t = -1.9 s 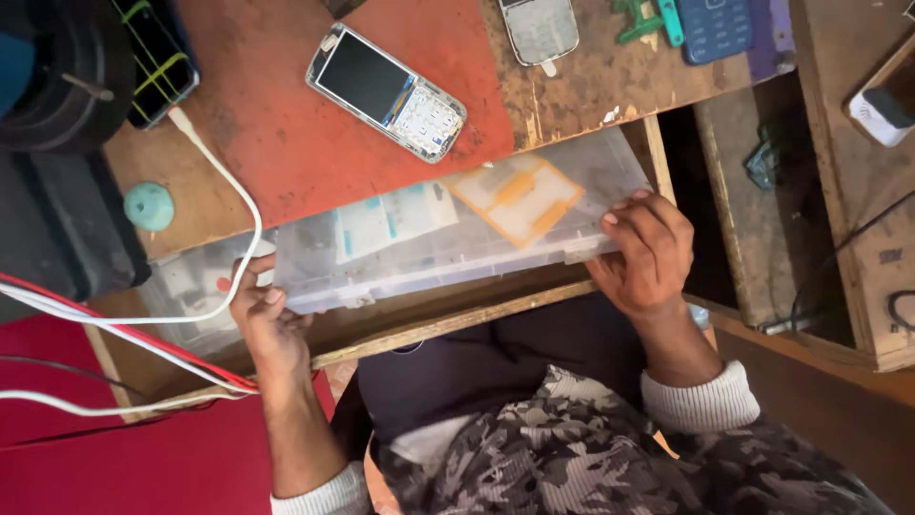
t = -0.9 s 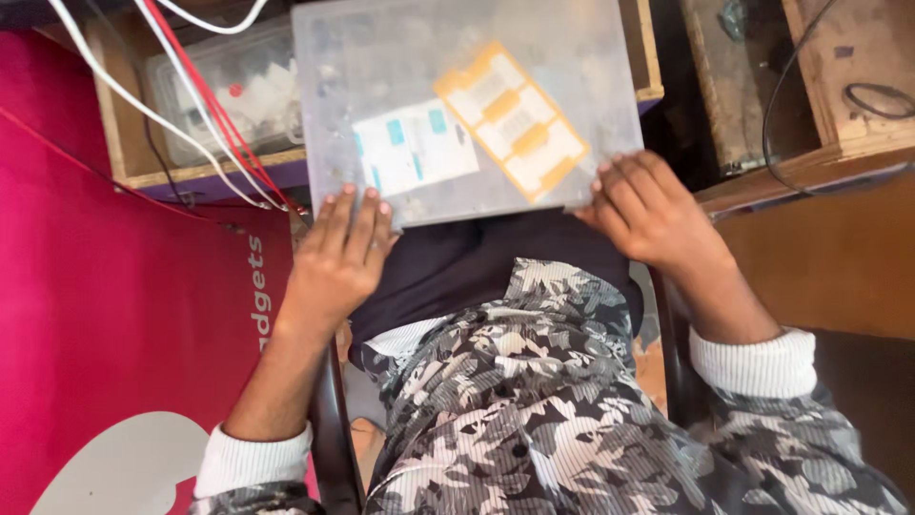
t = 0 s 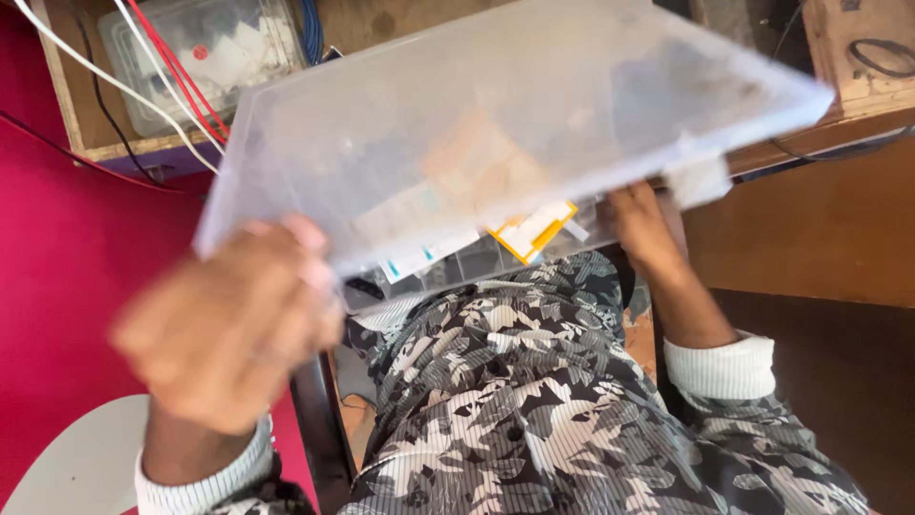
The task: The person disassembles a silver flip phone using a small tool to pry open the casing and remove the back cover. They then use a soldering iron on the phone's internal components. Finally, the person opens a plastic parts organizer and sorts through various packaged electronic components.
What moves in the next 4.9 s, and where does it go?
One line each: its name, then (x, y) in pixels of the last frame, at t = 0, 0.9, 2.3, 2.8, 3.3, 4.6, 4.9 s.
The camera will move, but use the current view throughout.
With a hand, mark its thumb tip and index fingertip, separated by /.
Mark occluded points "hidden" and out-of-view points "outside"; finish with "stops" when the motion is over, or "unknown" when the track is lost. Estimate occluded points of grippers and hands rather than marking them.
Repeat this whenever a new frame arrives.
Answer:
white and teal component packets: (415, 236) (415, 236) (354, 198) (413, 200) (405, 193) (329, 156) (296, 167)
yellow component packet: (508, 193) (508, 193) (608, 139) (668, 125) (706, 122) (553, 123) (617, 118)
small clear bag of pink components: hidden hidden (468, 153) (468, 153) (468, 153) (661, 102) (745, 106)
right hand: (624, 171)/(601, 176) (602, 204)/(624, 184) (690, 101)/(694, 94) (781, 103)/(747, 109) (769, 104)/(756, 102) (609, 102)/(635, 94) (693, 89)/(711, 92)

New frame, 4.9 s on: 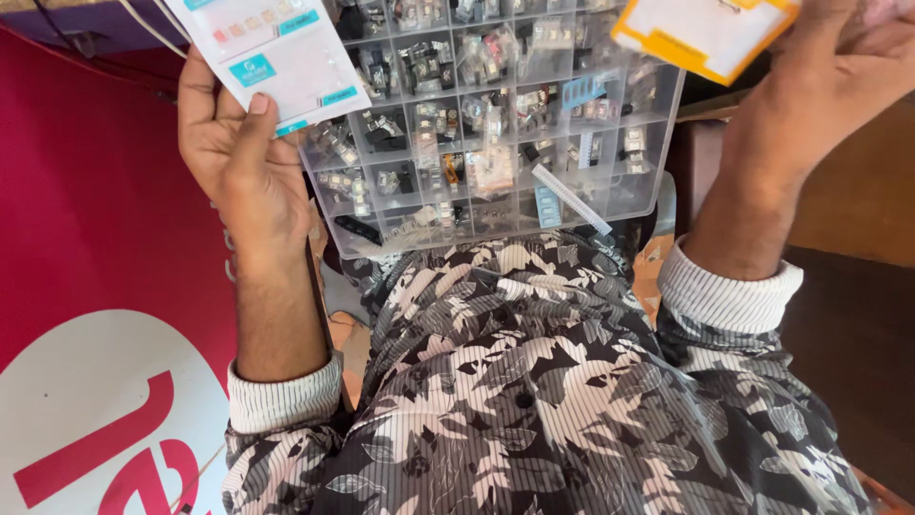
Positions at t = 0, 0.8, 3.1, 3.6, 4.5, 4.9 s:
white and teal component packets: (272, 50) (374, 65) (440, 132) (439, 150) (322, 118) (352, 107)
yellow component packet: (708, 21) (439, 123) (445, 154) stops
small clear bag of pink components: (879, 20) (528, 59) hidden hidden hidden hidden
left hand: (264, 98)/(215, 35) (353, 91)/(293, 19) (415, 64)/(413, 35) (445, 195)/(416, 83) (290, 97)/(269, 52) (314, 87)/(259, 15)
right hand: outside (517, 105)/(525, 19) (701, 2)/(723, 9) (659, 14)/(676, 12) (620, 21)/(606, 4) (652, 15)/(641, 18)

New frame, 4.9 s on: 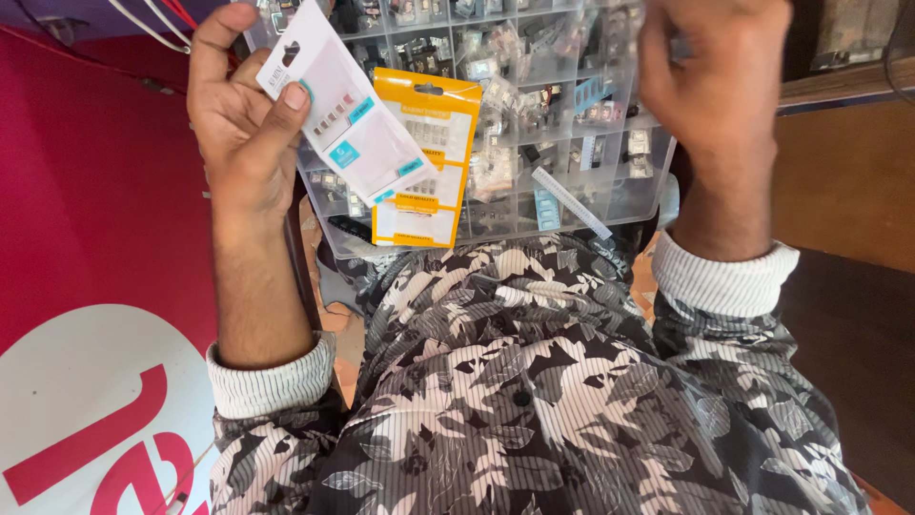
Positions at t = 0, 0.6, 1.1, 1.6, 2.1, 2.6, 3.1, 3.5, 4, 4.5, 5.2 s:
white and teal component packets: (343, 107) (358, 125) (382, 132) (391, 131) (262, 96) (234, 104) (262, 106) (284, 104) (286, 107) (294, 111) (292, 113)
yellow component packet: (426, 160) (426, 160) (426, 160) (428, 158) (303, 140) (254, 157) (259, 143) (272, 123) (285, 123) (291, 120) (287, 115)
left hand: (303, 85)/(244, 5) (326, 92)/(271, 28) (380, 106)/(329, 38) (389, 108)/(343, 51) (194, 49)/(178, 15) (171, 56)/(163, 53) (206, 52)/(199, 4) (241, 63)/(236, 18) stops
right hand: (662, 14)/(651, 16) (588, 118)/(582, 94) (587, 133)/(552, 105) (583, 127)/(551, 96) (501, 174)/(489, 131) (503, 149)/(489, 109) (516, 111)/(484, 54) (509, 118)/(477, 45) (506, 71)/outside (519, 64)/outside (470, 77)/outside

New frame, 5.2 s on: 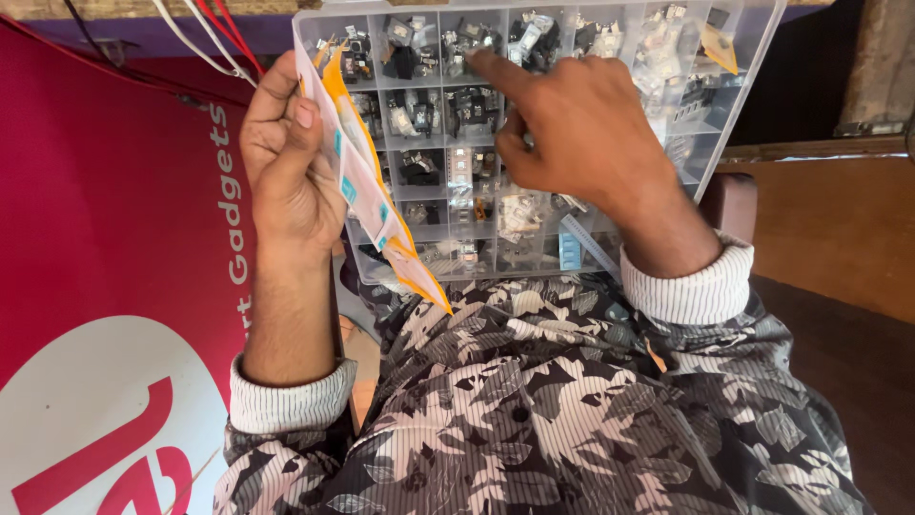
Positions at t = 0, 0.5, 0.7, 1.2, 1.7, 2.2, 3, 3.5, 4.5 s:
white and teal component packets: (350, 154) (312, 145) (397, 139) (546, 118) (543, 135) (733, 84) (713, 93) (697, 88) (720, 84)
yellow component packet: (383, 183) (341, 193) (445, 148) (508, 194) (489, 164) (672, 128) (654, 135) (633, 129) (646, 124)
left hand: (306, 108)/(303, 60) (279, 105)/(275, 59) (361, 114)/(311, 61) (486, 173)/(486, 134) (477, 154)/(481, 125) (348, 240)/(350, 213) (452, 274)/(360, 222) (456, 260)/(369, 221) (419, 214)/(339, 156)
right hand: (519, 129)/(479, 49) (524, 126)/(494, 47) (530, 156)/(514, 84) (573, 144)/(556, 150) (574, 156)/(580, 132) (767, 86)/(776, 67) (748, 92)/(744, 65) (721, 92)/(742, 54) (729, 96)/(767, 50)

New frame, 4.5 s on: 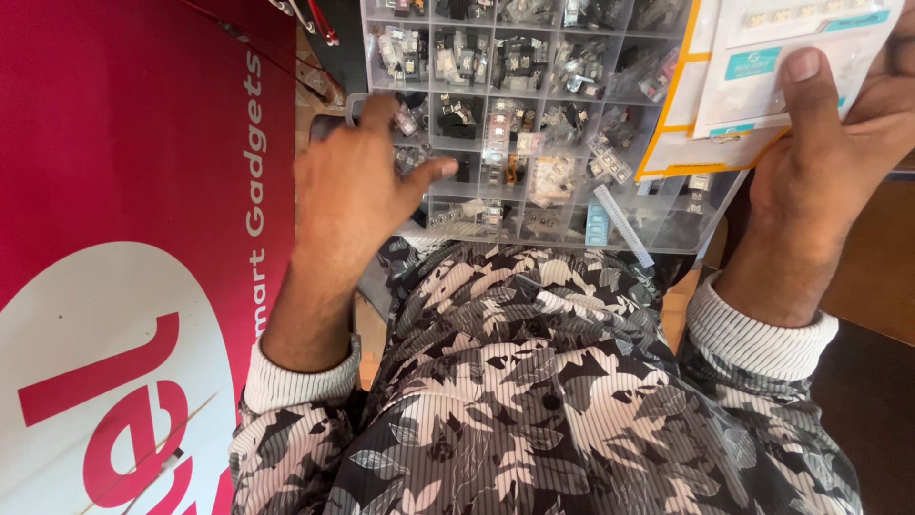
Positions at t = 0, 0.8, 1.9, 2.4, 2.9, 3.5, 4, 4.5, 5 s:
white and teal component packets: (786, 54) (818, 50) (850, 66) (848, 71) (853, 79) (853, 84) (859, 98) (687, 79) (487, 48)
yellow component packet: (701, 93) (732, 97) (774, 102) (770, 108) (773, 114) (772, 119) (779, 121) (623, 111) (471, 112)
left hand: (454, 166)/(381, 97) (460, 154)/(403, 55) (534, 183)/(523, 67) (553, 172)/(566, 55) (485, 211)/(507, 104) (465, 212)/(482, 176) (565, 231)/(561, 157) (586, 137)/(577, 74) (483, 57)/(473, 20)
right hand: (796, 66)/(842, 22) (841, 53)/(865, 23) outside/(907, 53) (911, 72)/(914, 57) outside (913, 93)/outside outside (718, 101)/(768, 65) (751, 96)/(776, 65)

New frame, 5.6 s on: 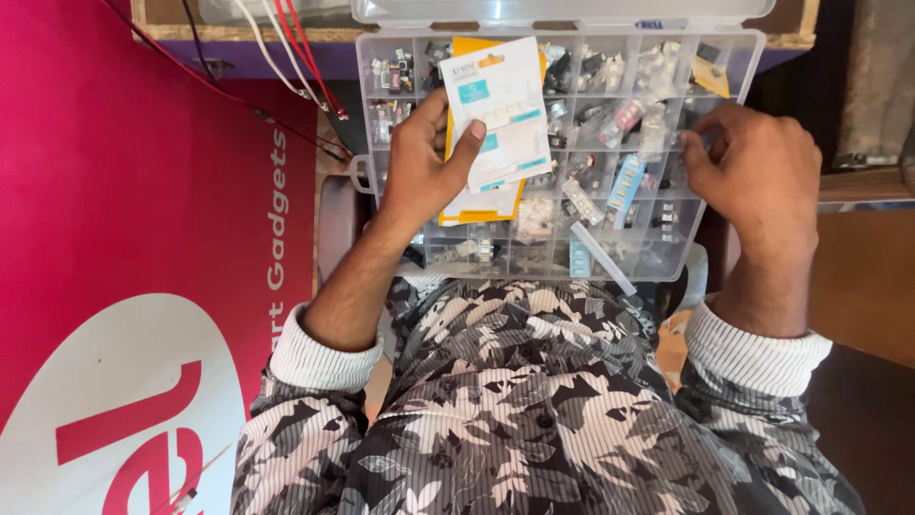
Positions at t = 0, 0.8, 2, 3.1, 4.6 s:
white and teal component packets: (497, 114) (509, 128) (456, 109) (464, 110) (455, 113)
yellow component packet: (475, 150) (478, 147) (435, 132) (430, 129) (423, 121)
small tan packet: (711, 76) (711, 76) (755, 69) hidden (709, 89)
left hand: (481, 126)/(476, 92) (489, 131)/(472, 99) (426, 121)/(418, 72) (435, 116)/(409, 63) (431, 115)/(407, 63)
right hand: (683, 137)/(699, 132) (722, 109)/(745, 86) (770, 63)/(770, 69) (657, 145)/(672, 135) (672, 245)/(691, 221)

